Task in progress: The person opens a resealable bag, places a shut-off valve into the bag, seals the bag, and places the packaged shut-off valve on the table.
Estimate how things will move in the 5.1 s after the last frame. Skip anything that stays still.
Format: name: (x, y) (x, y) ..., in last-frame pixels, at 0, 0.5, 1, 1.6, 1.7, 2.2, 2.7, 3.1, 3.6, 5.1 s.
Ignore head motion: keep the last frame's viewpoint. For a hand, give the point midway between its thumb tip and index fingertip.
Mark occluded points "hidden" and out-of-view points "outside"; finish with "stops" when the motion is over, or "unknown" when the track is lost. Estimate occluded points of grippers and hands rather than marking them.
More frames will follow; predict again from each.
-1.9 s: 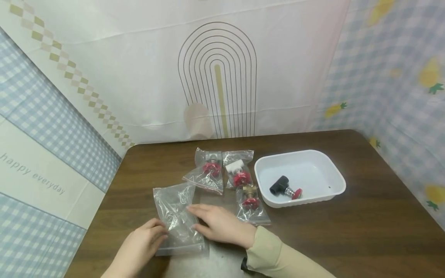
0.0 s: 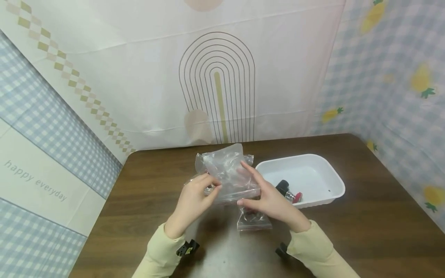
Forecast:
clear resealable plastic bag: (228, 174) (232, 180) (234, 177) (234, 180) (237, 180) (234, 174) (222, 184) (224, 186) (228, 180) (208, 196)
left hand: (222, 187) (230, 194) (232, 193) (226, 189) (226, 189) (230, 191) (231, 190) (203, 172) (196, 178) (247, 212)
right hand: (242, 180) (246, 171) (250, 172) (256, 173) (254, 178) (235, 194) (233, 193) (243, 189) (244, 173) (239, 195)

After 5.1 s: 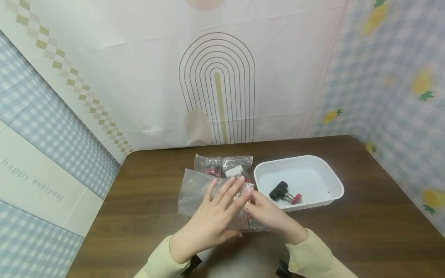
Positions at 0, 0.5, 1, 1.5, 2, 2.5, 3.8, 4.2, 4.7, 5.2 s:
clear resealable plastic bag: (207, 197) (205, 201) (204, 198) (207, 200) (206, 192) (206, 191) (204, 198) (205, 199) (215, 202) (224, 205)
left hand: (247, 213) (252, 217) (252, 219) (246, 206) (251, 217) (250, 211) (247, 200) (242, 197) (238, 196) (241, 204)
right hand: (239, 196) (232, 209) (234, 209) (229, 202) (231, 197) (229, 197) (231, 204) stops

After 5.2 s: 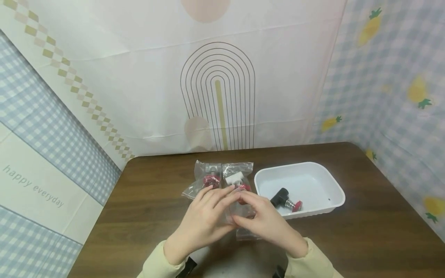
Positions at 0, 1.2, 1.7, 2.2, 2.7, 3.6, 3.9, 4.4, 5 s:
clear resealable plastic bag: (224, 211) (217, 201) (213, 199) stops
black shut-off valve with red handwheel: (286, 201) (286, 201) (286, 201) (284, 202) (284, 201) (292, 176) (286, 174) (258, 189) (244, 207)
left hand: (241, 210) (224, 217) (218, 215) (216, 216) (219, 218) (220, 217) (220, 217) (222, 217) (227, 216)
right hand: (231, 209) (252, 194) (295, 186) (294, 205) (292, 209) (297, 187) (296, 184) (273, 192) (259, 206)

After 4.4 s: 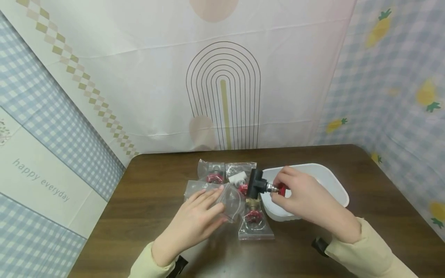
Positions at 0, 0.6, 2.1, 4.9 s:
black shut-off valve with red handwheel: (265, 186) (250, 203) (239, 208) hidden
left hand: (224, 216) (230, 215) (243, 214) (270, 227)
right hand: (277, 192) (261, 206) (245, 206) unknown

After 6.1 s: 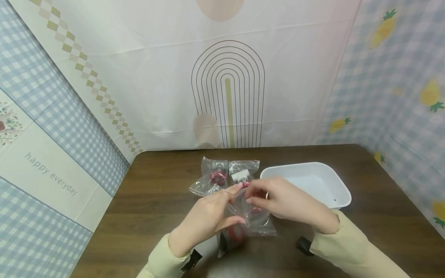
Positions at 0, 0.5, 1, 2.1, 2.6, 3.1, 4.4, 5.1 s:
clear resealable plastic bag: (236, 221) (238, 219) (245, 216) (235, 203) (232, 208) (231, 210) (230, 213) (230, 214)
black shut-off valve with red handwheel: (233, 237) (231, 237) hidden (230, 215) stops
left hand: (243, 209) (240, 210) (251, 234) (217, 189) (222, 192) (225, 195) (221, 200) (221, 203)
right hand: (247, 202) (245, 191) (249, 188) (259, 181) (232, 191) (229, 195) (226, 198) (223, 200)

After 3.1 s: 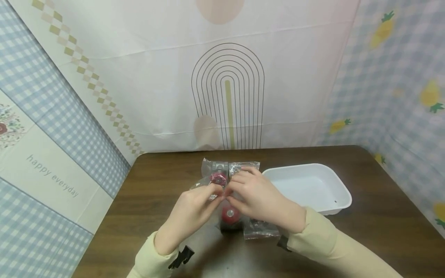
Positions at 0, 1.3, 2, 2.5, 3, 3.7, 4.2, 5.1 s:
clear resealable plastic bag: (231, 211) (230, 214) (230, 215) (230, 216) (231, 217) (230, 218) (228, 228) (227, 221)
black shut-off valve with red handwheel: (230, 217) (230, 219) (230, 219) (230, 220) (231, 220) (230, 222) (227, 234) (224, 229)
left hand: (225, 196) (220, 201) (221, 204) (221, 207) (219, 208) (224, 202) (217, 204) (207, 203)
right hand: (229, 197) (226, 200) (223, 202) (227, 205) (234, 204) (228, 203) (225, 204) (246, 200)

